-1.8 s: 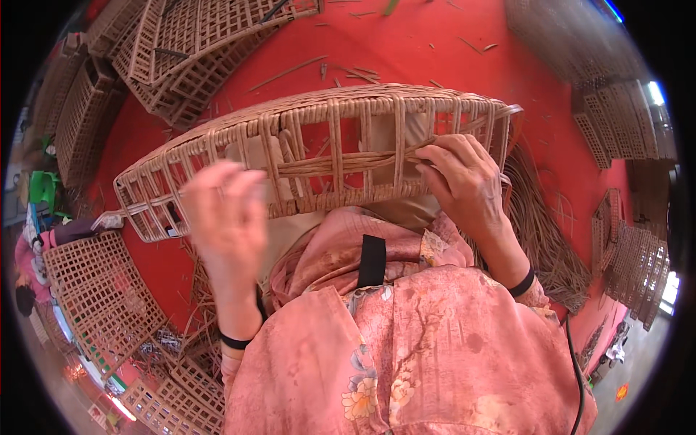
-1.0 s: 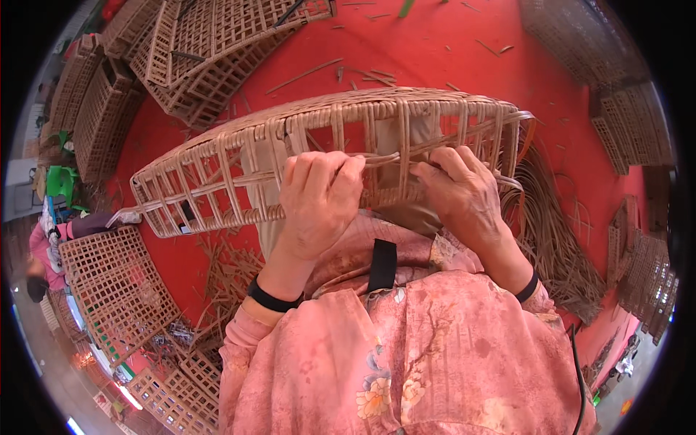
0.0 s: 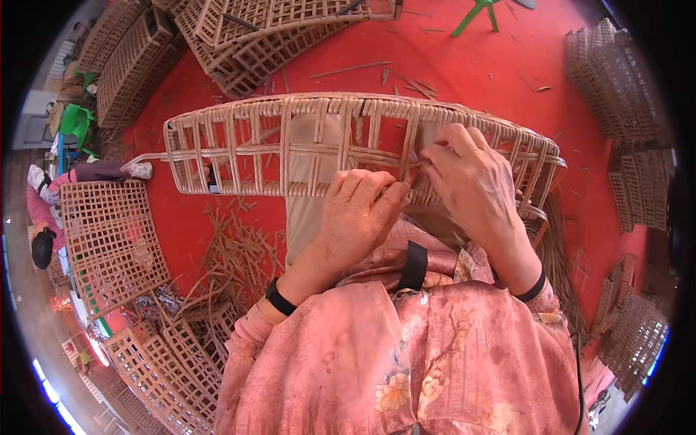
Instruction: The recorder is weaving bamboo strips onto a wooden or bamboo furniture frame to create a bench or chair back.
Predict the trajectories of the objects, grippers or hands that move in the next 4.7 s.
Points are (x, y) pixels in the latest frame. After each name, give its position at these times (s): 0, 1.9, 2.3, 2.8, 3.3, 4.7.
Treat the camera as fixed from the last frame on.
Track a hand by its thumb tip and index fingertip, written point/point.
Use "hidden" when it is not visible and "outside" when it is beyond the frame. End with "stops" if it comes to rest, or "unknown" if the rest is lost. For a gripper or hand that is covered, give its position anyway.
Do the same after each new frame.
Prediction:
woven lattice furniture frame: (353, 144) (339, 145) (330, 144) (322, 146) (309, 142) (306, 137)
bunch of long weaving strips: (381, 161) (334, 153) (316, 158) (291, 160) (264, 161) (167, 157)
left hand: (396, 201)/(403, 185) (313, 151)/(313, 137) (327, 180)/(321, 164) (305, 171)/(282, 160) (285, 173)/(258, 163) (170, 153)/(175, 150)
right hand: (434, 166)/(437, 159) (388, 192)/(390, 186) (354, 184)/(351, 170) (346, 168)/(346, 157) (349, 165)/(345, 152) (350, 162)/(349, 152)

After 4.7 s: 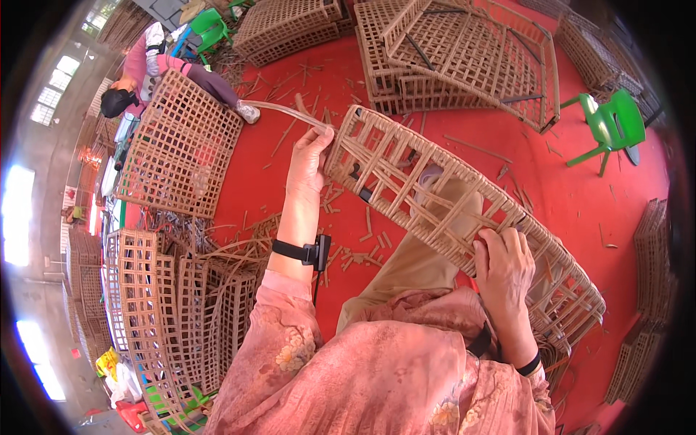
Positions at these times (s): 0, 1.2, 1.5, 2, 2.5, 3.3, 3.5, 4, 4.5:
woven lattice furniture frame: (462, 204) (467, 220) (481, 222) (486, 201) (479, 190) (470, 179) (472, 170) (505, 139) (546, 173)
bunch of long weaving strips: (321, 128) (322, 121) (312, 107) (322, 98) (324, 106) (332, 98) (331, 91) (369, 53) (479, 146)
left hand: (327, 127)/(332, 128) (330, 119)/(332, 121) (322, 104)/(321, 103) (333, 94)/(336, 105) (342, 113)/(337, 104) (355, 91)/(360, 97) (365, 92)/(372, 98) (412, 67)/(412, 56) (466, 132)/(456, 152)
right hand: (482, 245)/(486, 237) (430, 306)/(417, 288) (442, 235)/(424, 231) (474, 236)/(457, 218) (480, 238)/(460, 223) (475, 237)/(465, 216) (479, 232)/(460, 209) (496, 142)/(474, 130) (647, 214)/(633, 193)

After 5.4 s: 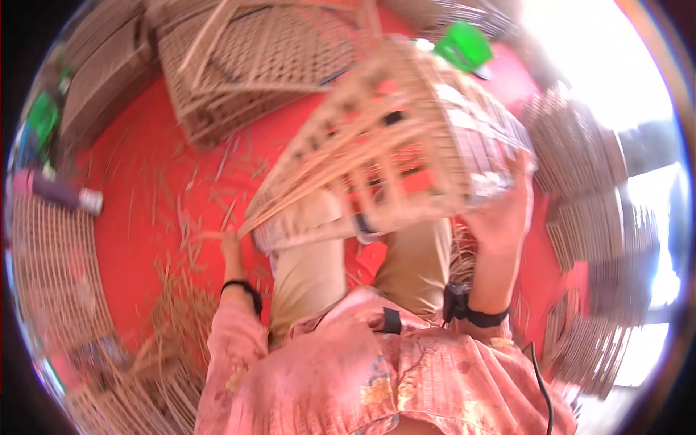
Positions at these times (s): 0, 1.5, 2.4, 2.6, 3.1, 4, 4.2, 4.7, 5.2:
woven lattice furniture frame: (397, 147) (321, 147) (326, 214) (352, 222) (389, 228) (407, 227) (406, 227) (400, 229) (395, 228)
bunch of long weaving strips: (315, 179) (307, 140) (327, 222) (369, 234) (422, 245) (470, 226) (470, 225) (469, 198) (470, 202)
left hand: (227, 234)/(226, 231) (186, 227)/(199, 226) (154, 225)/(166, 212) (132, 254)/(136, 246) (362, 246)/(364, 238) (448, 232)/(450, 226) (445, 233)/(445, 227) (457, 190)/(448, 193) (463, 208)/(465, 188)
right hand: (514, 150)/(486, 134) (503, 182)/(496, 176) (480, 249)/(474, 240) (485, 253)/(479, 243) (496, 247)/(496, 239) (499, 221)/(497, 218) (497, 221)/(496, 217) (495, 193)/(493, 191) (475, 210)/(476, 190)

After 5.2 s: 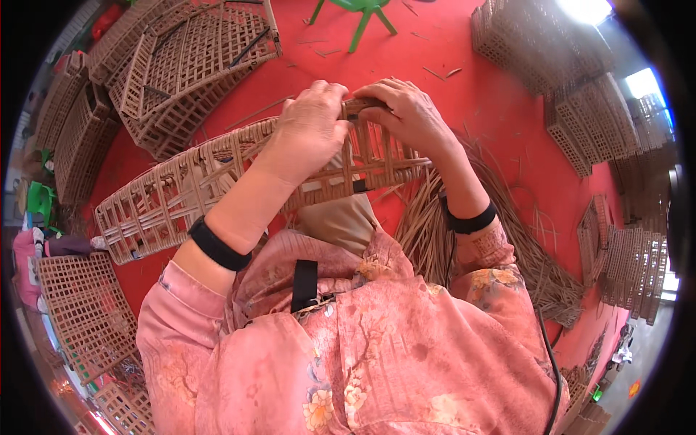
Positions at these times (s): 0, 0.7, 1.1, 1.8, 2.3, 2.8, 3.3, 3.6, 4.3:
woven lattice furniture frame: (266, 165) (265, 171) (249, 177) (244, 180) (232, 182) (229, 183) (228, 185) (232, 192) (241, 168)
bunch of long weaving strips: (353, 107) (334, 109) (265, 128) (254, 131) (219, 153) (221, 151) (222, 149) (221, 153) (239, 180)
left hand: (343, 116)/(338, 95) (325, 105)/(324, 87) (257, 157)/(258, 120) (256, 144)/(259, 120) (225, 169)/(211, 158) (230, 159)/(218, 146) (228, 144)/(208, 152) (227, 159)/(216, 159) (241, 201)/(224, 203)
right hand: (361, 113)/(360, 92) (360, 106)/(357, 94) (295, 129)/(289, 106) (283, 134)/(282, 111) (263, 141)/(259, 117) (264, 140)/(256, 120) (263, 140)/(258, 121) (264, 147)/(259, 106) (282, 184)/(266, 144)

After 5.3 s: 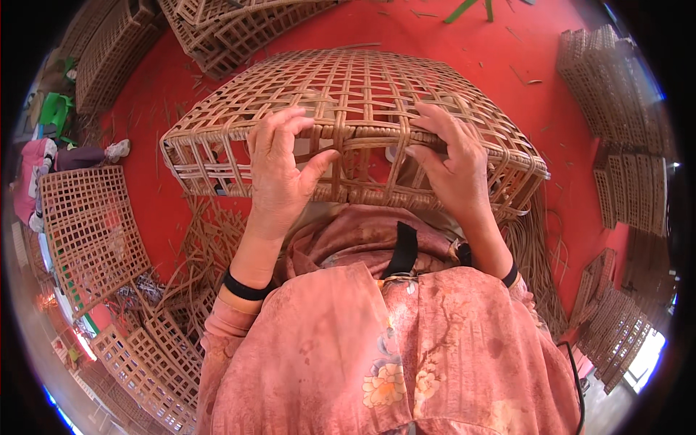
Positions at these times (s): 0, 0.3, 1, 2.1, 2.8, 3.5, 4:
woven lattice furniture frame: (353, 125) (395, 121) (401, 131) (397, 128) (397, 126) (424, 131) (425, 130)
bunch of long weaving strips: (364, 141) (362, 138) (423, 175) (423, 175) (423, 175) (423, 175) (446, 175)
left hand: (337, 154)/(312, 122) (322, 146)/(306, 118) (370, 134)/(390, 107) (385, 127)/(399, 112) (412, 130)/(416, 107) (418, 140)/(428, 121) (422, 157)/(430, 147)
right hand: (414, 149)/(422, 106) (412, 160)/(419, 123) (521, 164)/(522, 146) (528, 156)/(526, 149) (486, 142)/(482, 129) (479, 145)/(477, 137) (475, 167)/(474, 162)

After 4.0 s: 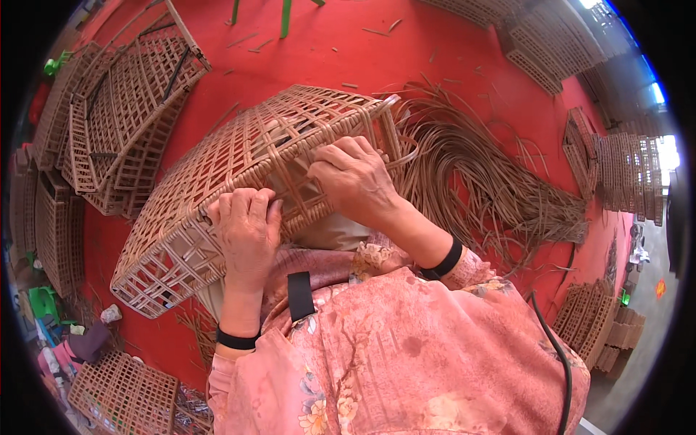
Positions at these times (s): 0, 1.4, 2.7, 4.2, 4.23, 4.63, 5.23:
woven lattice furniture frame: (256, 185) (223, 215) (272, 184) (273, 173) stops
bunch of long weaving strips: (310, 201) (332, 188) (403, 155) (403, 155) (403, 156) (406, 136) (393, 153)
left hand: (276, 205)/(271, 194) (292, 214)/(294, 201) (280, 203)/(268, 186) (282, 202)/(273, 197) stops
right hand: (327, 175)/(321, 172) (410, 156)/(404, 139) (491, 118)/(488, 92) (399, 174)/(399, 145) (401, 172)/(402, 147) (458, 117)/(456, 118) (397, 173)/(406, 162)

